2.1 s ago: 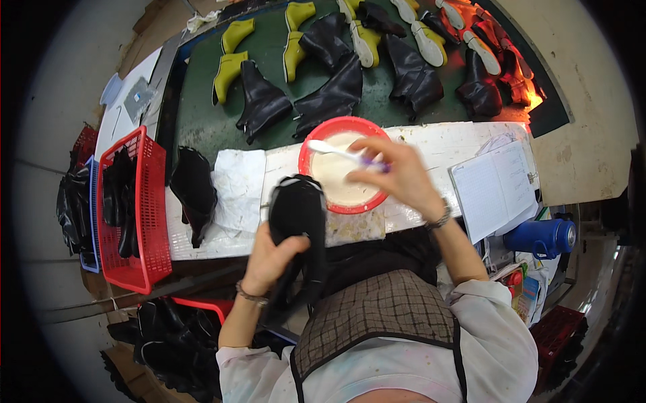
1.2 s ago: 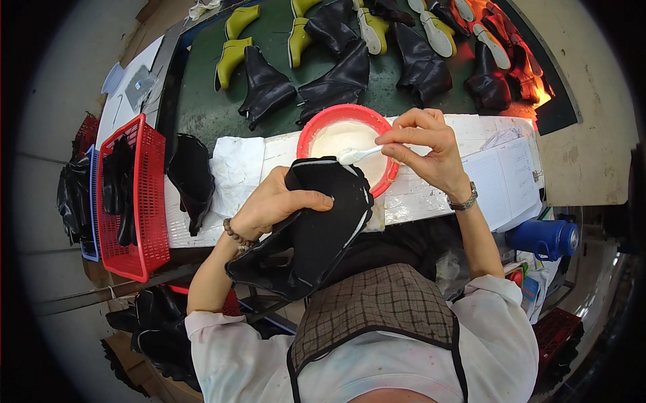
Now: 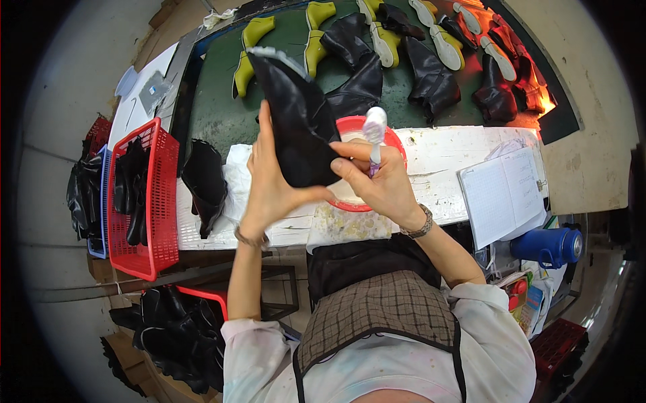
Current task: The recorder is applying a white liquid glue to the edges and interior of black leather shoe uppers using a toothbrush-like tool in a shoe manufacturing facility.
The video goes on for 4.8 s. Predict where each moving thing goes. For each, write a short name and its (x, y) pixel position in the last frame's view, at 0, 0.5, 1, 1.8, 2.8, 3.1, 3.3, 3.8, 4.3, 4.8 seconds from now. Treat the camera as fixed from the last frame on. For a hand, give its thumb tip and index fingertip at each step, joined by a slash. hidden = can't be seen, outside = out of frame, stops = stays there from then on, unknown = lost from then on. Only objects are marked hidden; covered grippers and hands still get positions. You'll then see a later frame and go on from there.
white and purple toothbrush: (374, 144) (390, 159) (383, 123) (371, 176) (396, 161) (354, 151) (368, 145) (353, 161) (416, 113) (418, 124)
black leather boot upper: (299, 121) (283, 154) (318, 160) (292, 122) (286, 210) (320, 217) (320, 213) (353, 234) (252, 108) (284, 19)
left hand: (331, 187)/(265, 104) (293, 197)/(248, 158) (315, 213)/(286, 172) (296, 171)/(274, 129) (239, 257)/(270, 216) (255, 256)/(285, 204) (264, 258)/(299, 210) (307, 257)/(328, 224) (228, 142)/(259, 131) (280, 27)/(291, 29)
right hand: (334, 164)/(332, 148) (394, 159)/(396, 151) (395, 133)/(395, 122) (388, 183)/(387, 169) (404, 167)/(402, 155) (373, 154)/(368, 141) (383, 153)/(378, 138) (373, 162)/(368, 148) (418, 126)/(413, 126) (418, 139)/(416, 138)

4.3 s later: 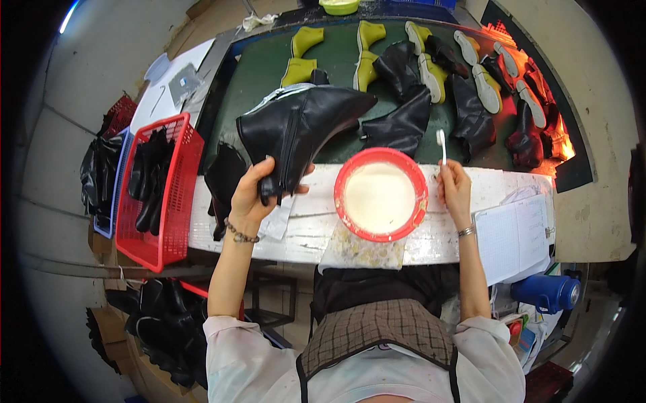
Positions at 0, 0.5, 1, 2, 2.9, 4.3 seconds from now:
white and purple toothbrush: (443, 153) (443, 164) (449, 159) (379, 153) (400, 188) (431, 199)
black leather boot upper: (295, 129) (330, 38) (349, 61) stops
black leather boot upper: (224, 181) (224, 181) (224, 181) (330, 254) (339, 248) (296, 190)
left hand: (265, 157)/(296, 150) (324, 47)/(334, 50) (260, 133)/(248, 114) (279, 276)/(320, 221) (331, 245)/(330, 234) (278, 235)/(272, 196)
right hand: (443, 166)/(439, 165) (441, 179)/(439, 177) (449, 172)/(443, 173) (352, 202)/(352, 169) (417, 194)/(414, 182) (438, 202)/(438, 196)

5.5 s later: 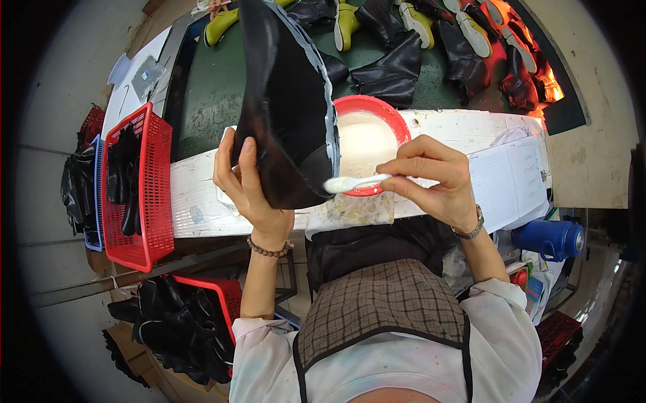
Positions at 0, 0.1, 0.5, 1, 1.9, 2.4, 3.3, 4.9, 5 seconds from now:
white and purple toothbrush: (371, 180) (368, 186) (393, 137) (391, 137) (334, 139) (408, 101) (425, 140) (436, 138) (437, 139)
black leather boot upper: (286, 111) (293, 111) (273, 163) (280, 181) (370, 217) (265, 152) (257, 79) stops
left hand: (295, 163)/(240, 139) (292, 159)/(255, 135) (230, 214)/(219, 194) (229, 225)/(223, 195) (297, 235)/(314, 196) (245, 209)/(243, 183) (231, 101)/(225, 94) (115, 170)/(113, 159) (112, 170)/(110, 159)
right hand: (386, 187)/(384, 167) (385, 191)/(382, 173) (406, 139)/(405, 132) (404, 143)/(400, 129) (353, 134)/(347, 123) (418, 105)/(413, 102) (438, 125)/(428, 124) (446, 120)/(449, 127) (446, 120)/(449, 126)

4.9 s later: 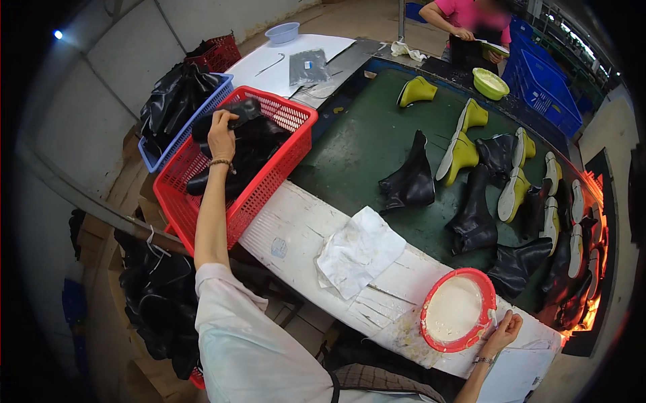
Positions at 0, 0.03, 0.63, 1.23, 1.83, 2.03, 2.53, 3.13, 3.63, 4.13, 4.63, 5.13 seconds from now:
white and purple toothbrush: (495, 320) (495, 321) (492, 311) (480, 317) (487, 327) (485, 330) (481, 325) (483, 325) (489, 331) (497, 320) (462, 351) (482, 324)
black leather boot upper: (228, 115) (228, 112) (340, 261) (332, 249) (425, 365) (439, 354) (408, 302) (399, 280) (407, 276) (460, 314) (479, 296) (420, 314)
left hand: (228, 126)/(235, 116) (227, 125)/(234, 114) (289, 260)/(308, 262) (329, 221)/(317, 212) (406, 341)/(410, 329) (414, 328)/(418, 315) (398, 281)/(397, 259) (358, 301)/(384, 269) (352, 297)/(377, 282) (405, 322)/(412, 315) (417, 301)/(435, 295) (369, 304)/(369, 292)
right hand: (511, 312)/(509, 318) (512, 313)/(509, 318) (505, 309)/(499, 311) (484, 323)/(487, 317) (493, 333)/(501, 325) (488, 336)/(497, 329) (482, 331)/(485, 326) (487, 332)/(491, 328) (490, 338)/(494, 333) (495, 331)/(500, 323) (471, 358)/(478, 351) (490, 327)/(494, 325)

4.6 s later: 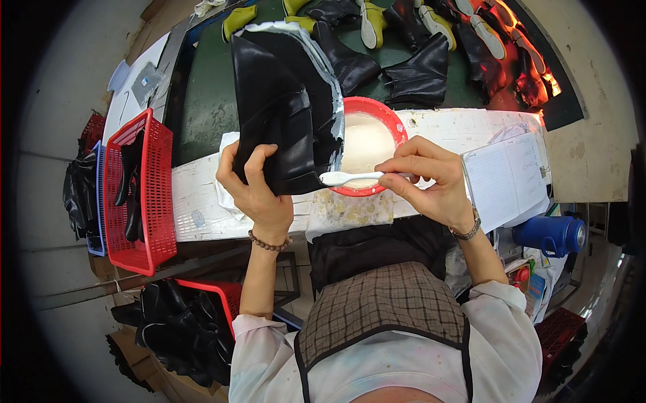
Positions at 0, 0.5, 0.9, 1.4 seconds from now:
white and purple toothbrush: (365, 176) (397, 143) (388, 137) (382, 143)
black leather boot upper: (287, 109) (285, 172) (297, 197) (301, 200)
left hand: (275, 163)/(267, 144) (251, 199)/(243, 189) (248, 209)/(242, 205) (256, 206)/(252, 199)
right hand: (388, 178)/(386, 165) (410, 140)/(412, 136) (406, 138)/(404, 124) (401, 144)/(398, 130)

